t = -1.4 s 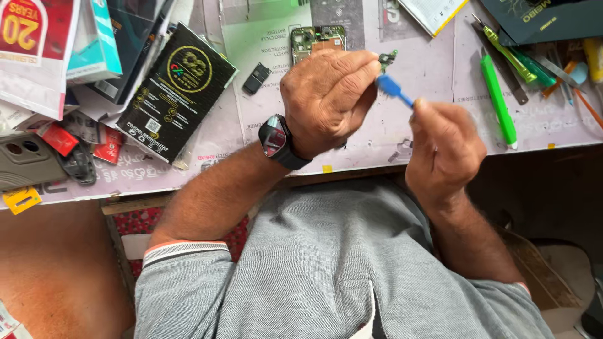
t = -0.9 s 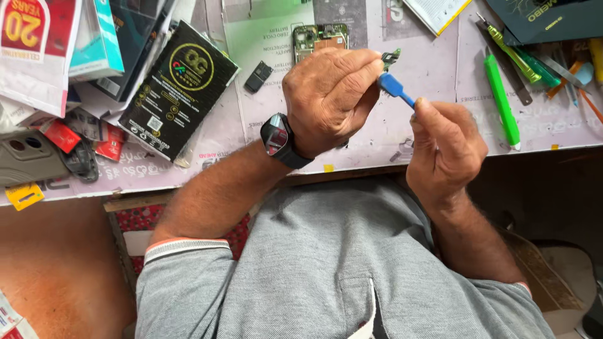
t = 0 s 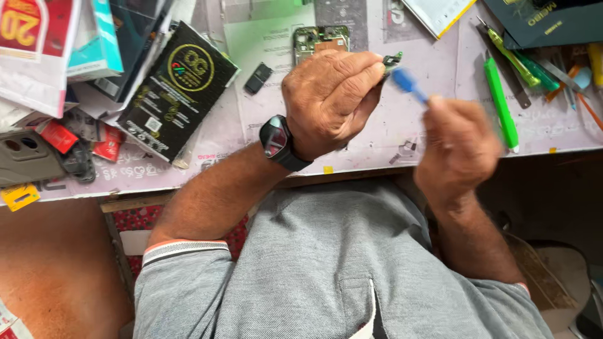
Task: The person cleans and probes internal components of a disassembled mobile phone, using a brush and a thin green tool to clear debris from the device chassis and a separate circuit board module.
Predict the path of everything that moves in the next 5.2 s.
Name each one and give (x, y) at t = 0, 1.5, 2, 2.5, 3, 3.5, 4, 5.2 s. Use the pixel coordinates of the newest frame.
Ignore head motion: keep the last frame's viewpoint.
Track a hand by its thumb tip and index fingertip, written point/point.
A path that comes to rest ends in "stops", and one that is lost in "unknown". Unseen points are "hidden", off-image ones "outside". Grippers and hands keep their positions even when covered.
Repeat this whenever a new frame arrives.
blue toothbrush: (423, 99) (409, 96) (439, 88) stops
green utility knife: (500, 102) (500, 102) (498, 96) (465, 71) (464, 55) (456, 88) (474, 109) (484, 134)
small green circuit board: (390, 62) (374, 61) (392, 60) (405, 78) (399, 84) (384, 63) (384, 57) (388, 75)
left hand: (382, 77)/(380, 67) (368, 72)/(370, 62) (374, 76)/(386, 61) (384, 86)/(400, 74) (374, 72)/(389, 47) (379, 63)/(392, 40) (378, 60)/(390, 43) (385, 81)/(386, 65)
right hand: (424, 108)/(431, 98) (417, 107)/(425, 93) (482, 97)/(496, 85) (453, 70)/(450, 49) (421, 77)/(436, 39) (432, 90)/(457, 71) (469, 121)/(467, 75) (432, 114)/(443, 91)

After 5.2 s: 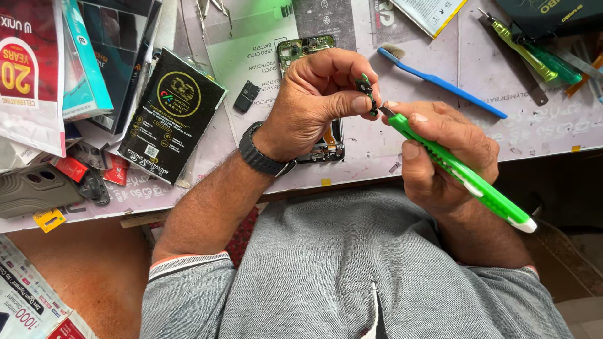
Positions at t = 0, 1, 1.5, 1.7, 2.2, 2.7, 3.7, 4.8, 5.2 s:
green utility knife: (458, 169) (453, 167) (460, 165) (462, 166) (450, 166) (449, 159) (432, 161) stops
small green circuit board: (367, 94) (366, 95) (367, 97) (368, 98) (364, 91) (364, 86) stops
left hand: (365, 102)/(366, 84) (363, 104)/(364, 85) (364, 106)/(366, 82) (363, 107)/(365, 86) (362, 101)/(364, 78) (361, 98)/(362, 78) (359, 93)/(362, 71) stops
right hand: (414, 136)/(421, 115) (399, 131)/(410, 115) (407, 126)/(408, 113) (406, 127)/(407, 114) (402, 124)/(410, 114) (400, 126)/(409, 113) (436, 162)/(424, 131) (436, 164)/(426, 135) (433, 169)/(425, 137)

